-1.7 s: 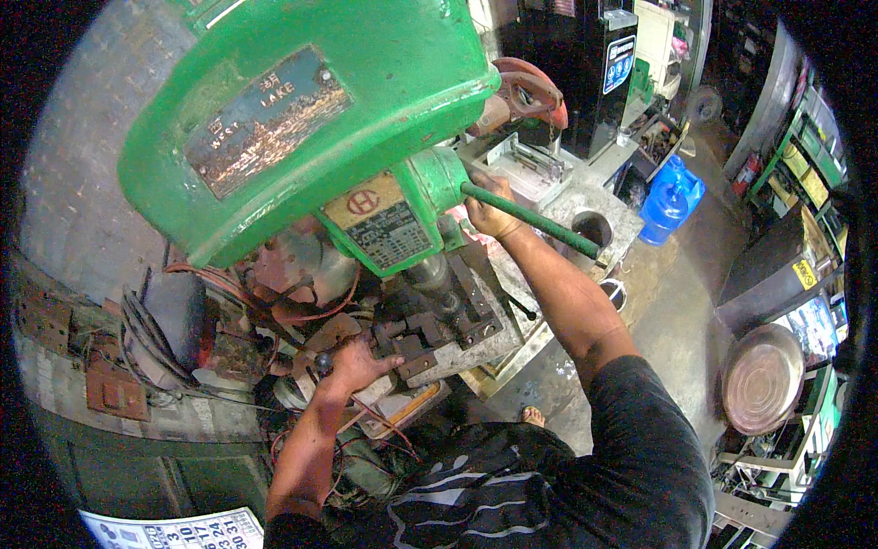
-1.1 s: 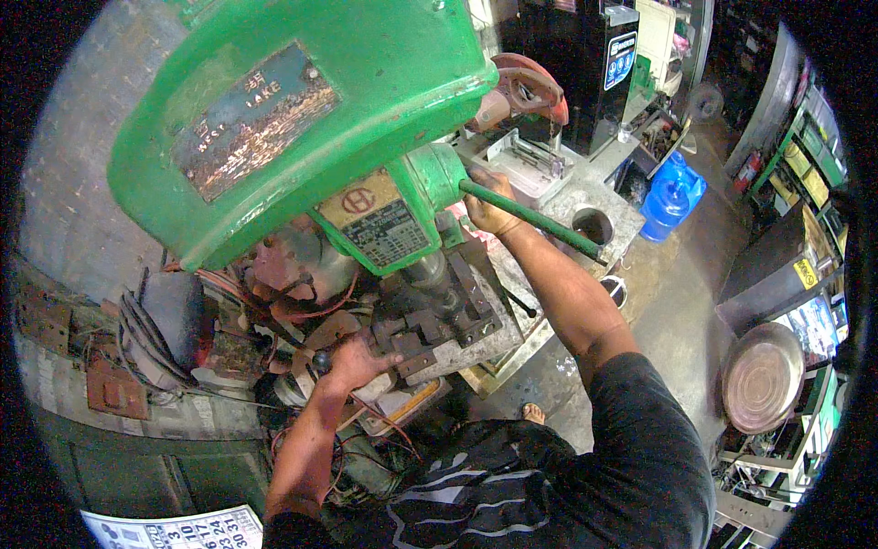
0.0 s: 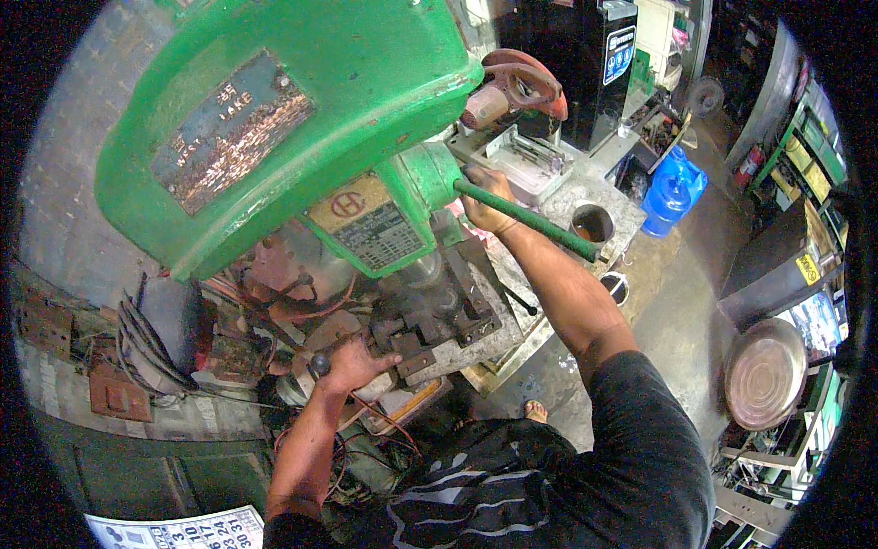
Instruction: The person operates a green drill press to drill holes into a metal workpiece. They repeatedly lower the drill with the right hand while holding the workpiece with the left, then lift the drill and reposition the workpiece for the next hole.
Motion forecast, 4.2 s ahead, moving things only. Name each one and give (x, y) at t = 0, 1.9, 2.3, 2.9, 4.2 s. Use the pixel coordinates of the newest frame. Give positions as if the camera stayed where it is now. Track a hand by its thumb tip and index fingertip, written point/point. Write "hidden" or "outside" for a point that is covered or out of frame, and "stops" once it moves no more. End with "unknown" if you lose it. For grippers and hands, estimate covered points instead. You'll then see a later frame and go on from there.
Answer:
green drill press feed handle: (521, 214) (523, 213) (495, 205) hidden (508, 236)
left hand: (400, 359)/(381, 326) (398, 361)/(372, 332) (405, 352)/(376, 329) (411, 349)/(376, 318) (395, 369)/(364, 345)
right hand: (451, 187)/(455, 177) (458, 197)/(457, 183) (533, 232)/(530, 197) (454, 65)/(443, 58) (587, 219)/(590, 218)

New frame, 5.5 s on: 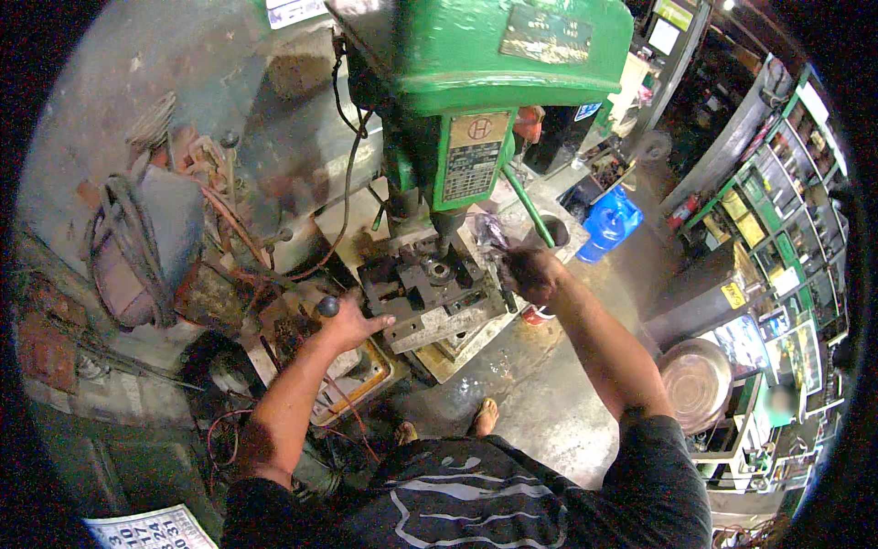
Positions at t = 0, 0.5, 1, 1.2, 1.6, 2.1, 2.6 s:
green drill press feed handle: (528, 206) (528, 206) (502, 195) (507, 194) (527, 190) (552, 177) (546, 192)
left hand: (392, 319)/(366, 296) (395, 319)/(363, 292) (391, 327)/(352, 300) (391, 326)/(354, 298) (393, 323)/(362, 296) (391, 326)/(354, 299) (386, 330)/(348, 299)
right hand: (510, 247)/(502, 253) (516, 249)/(508, 246) (492, 57)/(472, 61) (528, 27)/(516, 24) (539, 236)/(539, 229) (474, 177)/(473, 173) (464, 181)/(463, 172)

